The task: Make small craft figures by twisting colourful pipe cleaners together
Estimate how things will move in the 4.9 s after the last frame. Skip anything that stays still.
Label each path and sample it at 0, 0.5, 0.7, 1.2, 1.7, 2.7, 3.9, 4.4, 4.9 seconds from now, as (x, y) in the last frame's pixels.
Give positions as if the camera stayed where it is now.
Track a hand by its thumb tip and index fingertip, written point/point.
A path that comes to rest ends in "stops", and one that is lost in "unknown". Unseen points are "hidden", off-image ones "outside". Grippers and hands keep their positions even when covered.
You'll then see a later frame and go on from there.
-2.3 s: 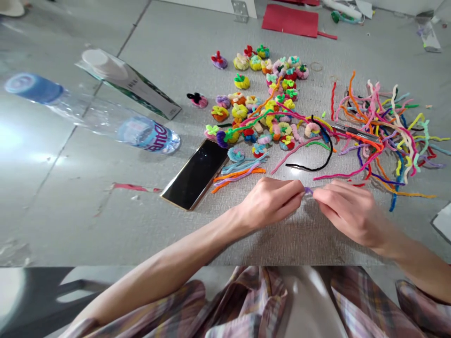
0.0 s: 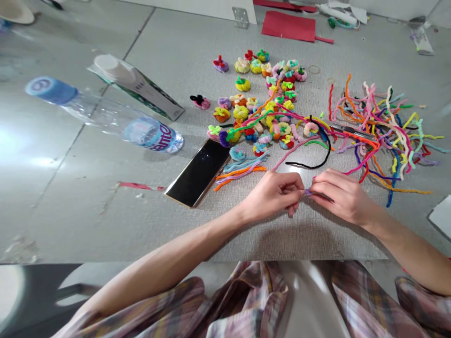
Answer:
purple pipe cleaner: (307, 192) (303, 199) (302, 202) (309, 190) (311, 190) (309, 188) (307, 185) (309, 187) (309, 189)
left hand: (307, 195)/(299, 200) (304, 201)/(294, 205) (302, 204)/(290, 206) (300, 201)/(305, 205) (302, 193)/(310, 192) (308, 189)/(309, 190) (305, 184)/(305, 189) (305, 188)/(307, 188) (307, 191)/(308, 193)
right hand: (311, 196)/(309, 197) (309, 200)/(306, 203) (308, 205)/(303, 206) (311, 194)/(312, 196) (311, 191)/(314, 197) (313, 192)/(310, 191) (312, 189)/(309, 189) (312, 186)/(312, 191) (311, 189)/(313, 194)

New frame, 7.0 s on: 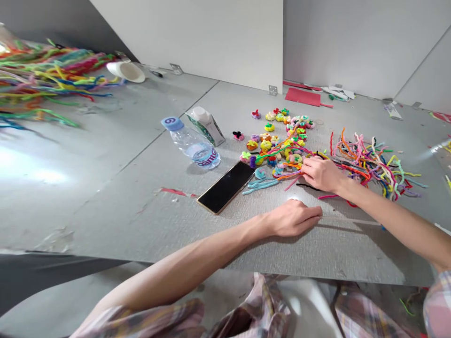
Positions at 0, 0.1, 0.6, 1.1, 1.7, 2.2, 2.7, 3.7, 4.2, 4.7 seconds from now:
translucent white stick: (350, 221) (350, 221) (349, 207) (326, 160) (337, 167) (337, 167) (358, 208) (356, 206) (358, 219) (343, 233)
purple pipe cleaner: hidden hidden hidden (306, 187) (304, 191) (303, 191) (307, 201) (309, 206) (311, 207) hidden
orange pipe cleaner: (295, 174) (294, 172) (301, 167) (335, 174) (319, 195) (319, 195) (327, 215) (318, 210) (319, 211) (328, 208)
orange pipe cleaner: (290, 176) (290, 174) (303, 170) stops
left hand: (319, 220)/(315, 224) (319, 221)/(315, 224) (318, 203)/(315, 214) (312, 185)/(313, 188) (311, 195)/(315, 194) (312, 197)/(310, 191) (313, 203)/(310, 207) (311, 214)/(312, 208) (315, 208)/(315, 213) (319, 217)/(317, 224)
right hand: (304, 175)/(304, 176) (303, 174)/(302, 176) (316, 162)/(313, 167) (351, 179)/(353, 187) (327, 201)/(327, 204) (328, 202)/(328, 206) (324, 202)/(324, 205) (313, 214)/(317, 226) (315, 216)/(321, 226) (321, 214)/(325, 221)

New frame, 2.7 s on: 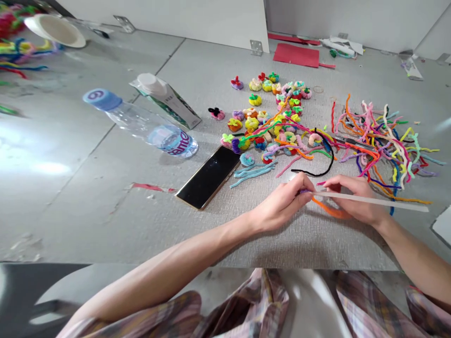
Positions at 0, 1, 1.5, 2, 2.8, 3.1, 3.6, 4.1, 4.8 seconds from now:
translucent white stick: (366, 200) (364, 197) (366, 213) (346, 226) (356, 193) (368, 228) (361, 212) (355, 199) hidden
orange pipe cleaner: (328, 209) (317, 203) (318, 205) (329, 199) (313, 194) (318, 202) (325, 196) (316, 195) (323, 195)
left hand: (312, 194)/(308, 198) (309, 207)/(311, 200) (314, 199)/(314, 205) (319, 209)/(316, 216) (311, 186)/(314, 188) (320, 199)/(317, 204) (314, 198)/(321, 194) (309, 187)/(317, 190) (315, 194)/(324, 190)
right hand: (325, 190)/(326, 192) (311, 206)/(316, 219) (314, 209)/(321, 218) (322, 203)/(326, 211) (320, 211)/(311, 211) (318, 200)/(319, 207) (326, 193)/(326, 201) (319, 204)/(311, 205) (327, 192)/(326, 199)

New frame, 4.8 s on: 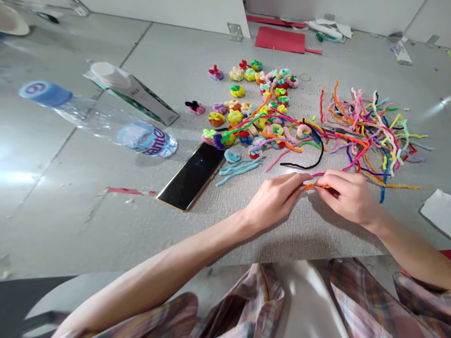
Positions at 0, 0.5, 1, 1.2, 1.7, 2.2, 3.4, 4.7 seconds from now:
orange pipe cleaner: (311, 187) (303, 180) (308, 191) (309, 190) (306, 184) (308, 190) (310, 190) (312, 184)
left hand: (304, 187)/(313, 182) (298, 179)/(309, 178) (303, 191)/(308, 196) (304, 190)/(310, 193) (298, 180)/(307, 184) (303, 185)/(311, 188) (304, 193)/(310, 191) (301, 185)/(303, 183)
right hand: (316, 184)/(315, 191) (314, 192)/(303, 193) (311, 187)/(314, 191) (314, 186)/(316, 192) (313, 192)/(310, 196) (307, 191)/(310, 191) (312, 193)/(311, 193) (312, 188)/(311, 186)

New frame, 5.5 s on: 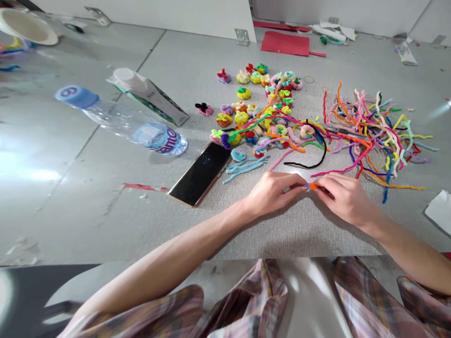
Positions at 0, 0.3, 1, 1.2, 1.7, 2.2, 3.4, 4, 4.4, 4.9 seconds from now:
translucent white stick: hidden hidden hidden hidden hidden (340, 192) (319, 127) (312, 125) (334, 147) (334, 147)
orange pipe cleaner: (314, 187) (312, 187) (308, 183) (307, 186) (309, 187) hidden (301, 162) (299, 161) (299, 163) (297, 166)
light blue pipe cleaner: hidden hidden hidden hidden hidden hidden (311, 51) (318, 159) (311, 167) (310, 167)
left hand: (307, 188)/(306, 189) (308, 188)/(306, 190) (304, 187)/(300, 192) (304, 188)/(299, 193) (304, 188)/(301, 194) (313, 195)/(306, 198) (306, 166)/(315, 162) (307, 161)/(306, 163) (300, 161)/(301, 170) (299, 168)/(297, 167)
right hand: (314, 188)/(313, 191) (315, 187)/(313, 192) (311, 187)/(306, 186) (310, 188)/(307, 188) (308, 186)/(311, 191) (304, 159)/(304, 164) (337, 78)/(323, 70) (326, 160)/(327, 167) (320, 169)/(319, 175) (318, 169)/(320, 178)

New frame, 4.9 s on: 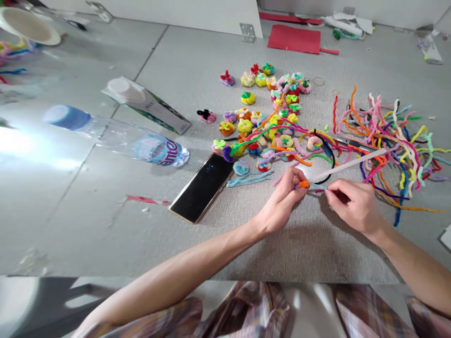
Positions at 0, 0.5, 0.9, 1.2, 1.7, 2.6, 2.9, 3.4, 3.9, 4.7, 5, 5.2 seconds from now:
translucent white stick: (345, 166) (340, 155) (323, 138) (329, 147) (343, 165) (350, 180) (350, 182) (342, 165) (353, 183) (349, 184) stops
orange pipe cleaner: (304, 184) (304, 181) (304, 180) (304, 185) (310, 190) (307, 198) (305, 198) (303, 192) (304, 195) (310, 194) (313, 194) (303, 190)
light blue pipe cleaner: (318, 187) (318, 188) (320, 189) (319, 189) (324, 192) (321, 193) (319, 195) (314, 192) (314, 197) (333, 198) (317, 196) (314, 196)
left hand: (306, 188)/(303, 185) (311, 182)/(302, 182) (305, 175)/(305, 183) (305, 175)/(301, 182) (314, 189)/(312, 198) (307, 200)/(301, 206) (307, 199)/(301, 207) (309, 200)/(307, 197) (312, 199)/(306, 196) (317, 209)/(314, 219) (313, 196)/(317, 196) (309, 191)/(311, 193)
right hand: (327, 190)/(328, 200) (327, 192)/(330, 204) (330, 191)/(331, 202) (330, 191)/(331, 203) (331, 194)/(324, 193) (327, 194)/(318, 192) (328, 194)/(317, 192) (321, 197)/(320, 202) (320, 198)/(316, 203) (324, 201)/(326, 209) (324, 202)/(317, 207) (321, 204)/(314, 202)

